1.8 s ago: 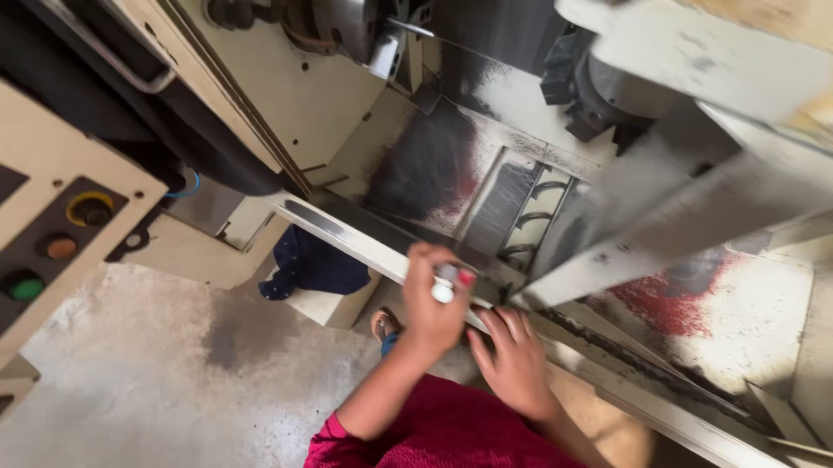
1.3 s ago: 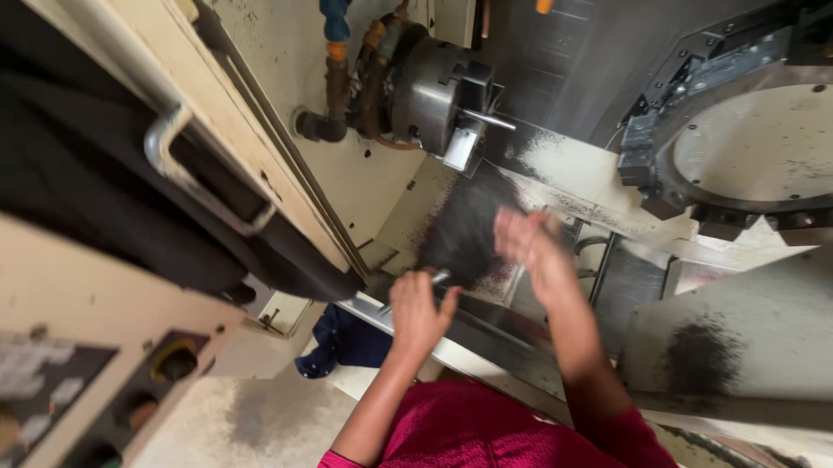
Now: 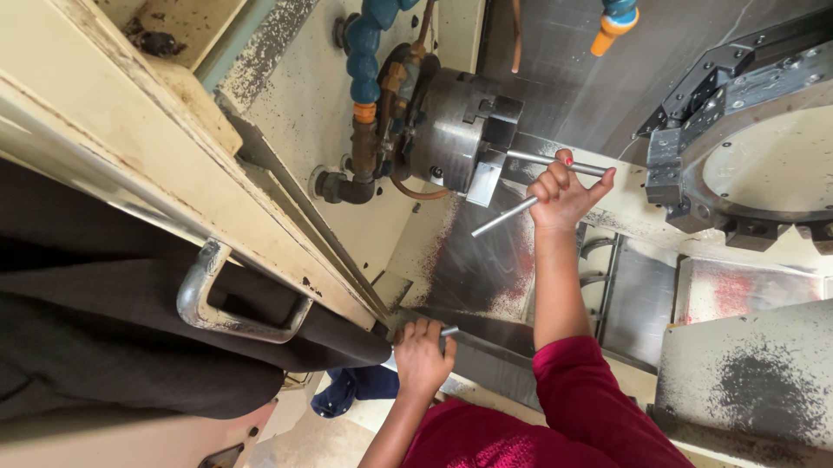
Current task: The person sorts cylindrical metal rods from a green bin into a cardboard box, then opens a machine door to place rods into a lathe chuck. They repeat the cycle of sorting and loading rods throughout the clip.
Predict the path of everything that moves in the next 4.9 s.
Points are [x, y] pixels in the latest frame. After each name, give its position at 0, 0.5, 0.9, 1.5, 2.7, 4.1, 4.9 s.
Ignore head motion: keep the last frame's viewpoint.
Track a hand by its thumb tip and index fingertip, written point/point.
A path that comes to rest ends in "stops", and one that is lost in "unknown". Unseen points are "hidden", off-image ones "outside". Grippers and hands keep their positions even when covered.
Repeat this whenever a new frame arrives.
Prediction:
plain steel rod: [557, 164] [514, 153] [505, 152] [500, 148] [707, 316] hidden hidden
plain steel rod: [427, 338] [426, 339] [424, 339] [417, 333] outside outside outside
machined steel rod: [505, 217] [478, 215] [481, 225] [489, 232] outside outside outside
left hand: [448, 338]/[438, 329] [446, 341]/[437, 332] [446, 340]/[437, 332] [439, 331]/[431, 323] outside outside outside
right hand: [617, 171]/[570, 164] [558, 151]/[533, 149] [545, 142]/[528, 141] [536, 140]/[514, 138] outside outside outside

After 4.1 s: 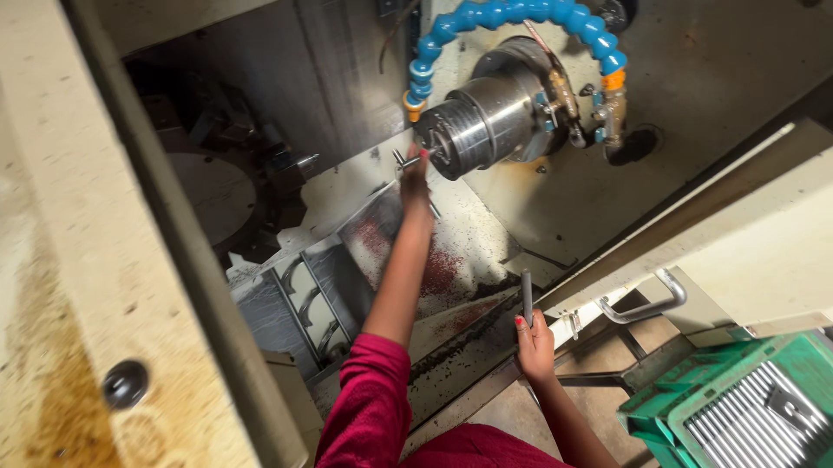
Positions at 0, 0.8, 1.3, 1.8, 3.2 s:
plain steel rod: [527, 299] [479, 294] [427, 302] hidden [417, 156]
machined steel rod: [419, 190] [434, 328] [398, 353] [392, 380] [393, 369]
machined steel rod: [413, 160] [435, 330] [400, 363] [394, 390] [398, 399]
left hand: [423, 148]/[417, 140] [440, 287]/[453, 275] [390, 313]/[401, 308] [362, 307]/[371, 297] [425, 379]/[421, 376]
right hand: [519, 315]/[520, 323] [492, 318]/[491, 304] [448, 293]/[443, 286] [424, 286]/[423, 264] [433, 179]/[401, 158]

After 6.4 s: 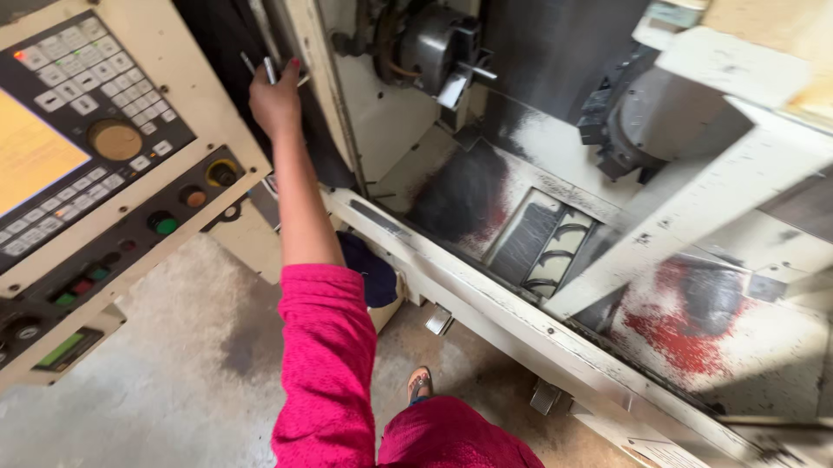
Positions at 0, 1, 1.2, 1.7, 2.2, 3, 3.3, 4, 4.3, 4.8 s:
machined steel rod: [251, 69] [464, 174] [542, 211] [589, 249] [578, 255] [577, 440] outside outside outside outside
machined steel rod: [271, 72] [466, 197] [540, 241] [589, 283] [576, 292] outside outside outside outside outside
sliding machine door with windows: [306, 91] [422, 130] [462, 135] [528, 146] [547, 143] [562, 271] [562, 271] hidden hidden hidden
sliding machine door with windows: hidden outside outside outside [820, 373] [714, 311] stops
left hand: [293, 56]/[276, 62] [496, 191]/[492, 196] [572, 247]/[574, 243] [627, 290]/[619, 280] [610, 299]/[609, 286] outside/[627, 451] outside outside outside outside
right hand: [797, 413]/outside [609, 348]/[671, 333] [580, 331]/[628, 312] [582, 343]/[642, 328] [550, 338]/[616, 316] [567, 464]/[573, 430] outside outside outside outside

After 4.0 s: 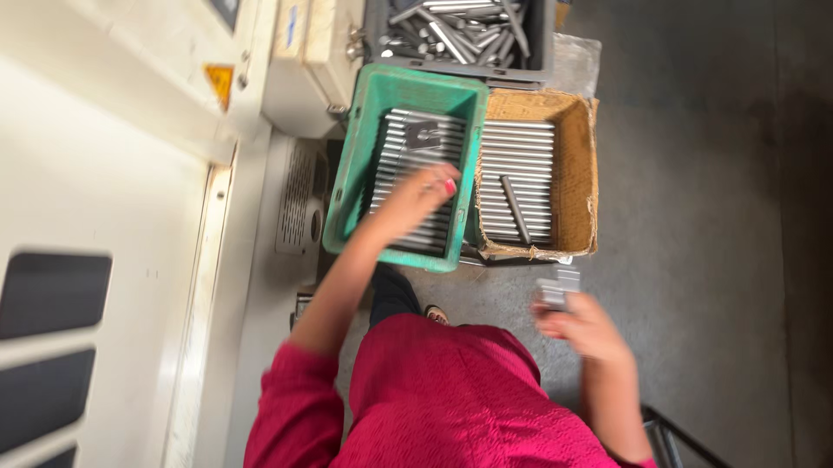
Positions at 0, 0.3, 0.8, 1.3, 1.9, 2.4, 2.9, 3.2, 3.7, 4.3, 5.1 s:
machined steel rod: [549, 294] [606, 299] [733, 320] [537, 280] [464, 339] [455, 328] [504, 346] [482, 390] [450, 381] hidden hidden
machined steel rod: [568, 289] [628, 298] [768, 332] [557, 283] [489, 325] [480, 317] [529, 328] [495, 372] [456, 365] [464, 355] [460, 340]
flat metal snap gauge: [424, 135] [425, 144] [432, 151] [469, 264] [451, 349] [447, 353] [456, 365] [442, 345] [431, 385] [428, 379] [428, 361]
left hand: [450, 192]/[452, 174] [425, 160]/[422, 126] [426, 157]/[426, 151] [485, 295]/[478, 245] [478, 382]/[466, 307] [479, 377]/[461, 303] [473, 401]/[469, 318] [470, 389]/[464, 302] [463, 422]/[453, 343] [463, 405]/[455, 329] [466, 400]/[455, 321]
right hand: [548, 320]/[538, 308] [595, 310]/[585, 303] [680, 320]/[682, 334] [539, 294]/[545, 288] [479, 350]/[461, 336] [466, 337]/[448, 325] [474, 355]/[478, 323] [525, 385]/[480, 381] [474, 383]/[450, 381] [475, 375]/[437, 359] [469, 365]/[453, 352]

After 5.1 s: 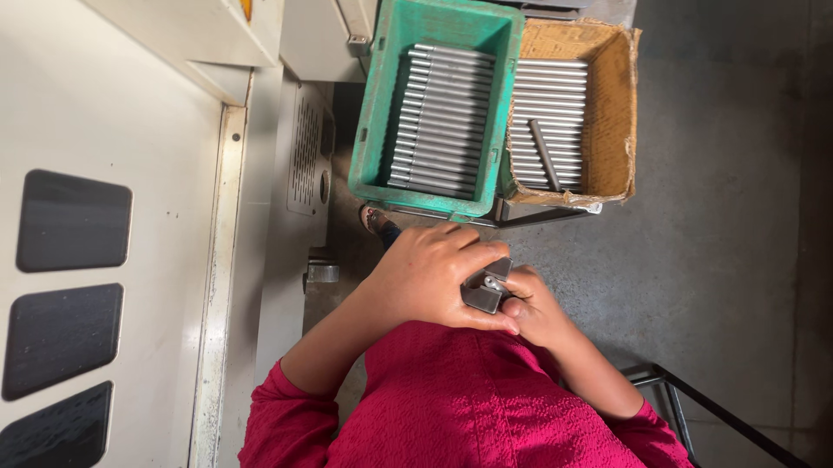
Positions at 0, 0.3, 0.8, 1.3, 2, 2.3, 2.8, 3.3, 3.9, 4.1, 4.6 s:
machined steel rod: [495, 283] [490, 286] [462, 250] [458, 67] [446, 58] [464, 61] hidden hidden hidden hidden hidden
flat metal snap gauge: [484, 286] [475, 281] [436, 236] [361, 169] [446, 167] [443, 163] [441, 157] [432, 157] [427, 170] [424, 168] [423, 161]
dark steel rod: [544, 155] [544, 155] [544, 155] [544, 155] [544, 155] [544, 155] [544, 155] [544, 155] [539, 168] [532, 169] [546, 144]
left hand: [511, 334]/[498, 257] [496, 333]/[486, 257] [455, 273]/[444, 211] [393, 190]/[362, 147] [445, 190]/[446, 144] [451, 181]/[444, 147] [451, 172]/[443, 144] [440, 158]/[433, 140] [428, 164]/[423, 147] [430, 168]/[425, 152] [426, 172]/[427, 159]
right hand: [507, 306]/[484, 297] [487, 308]/[493, 315] [449, 269]/[463, 266] [452, 96]/[457, 75] [456, 81]/[449, 66] [463, 97]/[443, 85] [438, 73]/[421, 66] [465, 139]/[454, 108] [544, 185]/[556, 172] [532, 185]/[540, 171] [543, 151]/[550, 135]

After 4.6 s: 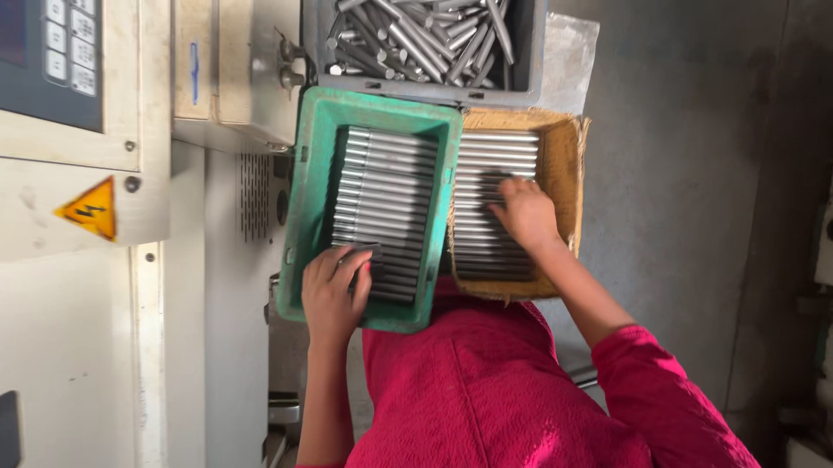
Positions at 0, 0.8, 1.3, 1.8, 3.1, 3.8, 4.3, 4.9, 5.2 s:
plain steel rod: [500, 29] [500, 29] outside [440, 113] [377, 185] [403, 182] [358, 181] [378, 190] [375, 185]
small bunch of steel rods: hidden hidden hidden hidden outside [463, 90] [376, 163] [389, 170] [388, 165]
left hand: [365, 266]/[364, 254] [350, 275]/[350, 266] [429, 190]/[429, 161] [382, 128]/[396, 107] [358, 151]/[352, 139] [381, 142]/[389, 101] [363, 151]/[346, 140] [391, 166]/[372, 156] [382, 158]/[373, 149]
right hand: [495, 206]/[502, 189] [517, 219]/[528, 204] [497, 79]/[501, 43] [445, 96]/[425, 59] [489, 16]/outside [483, 113]/[494, 83] [497, 144]/[470, 136] [464, 131]/[434, 115] [426, 67]/[449, 8]

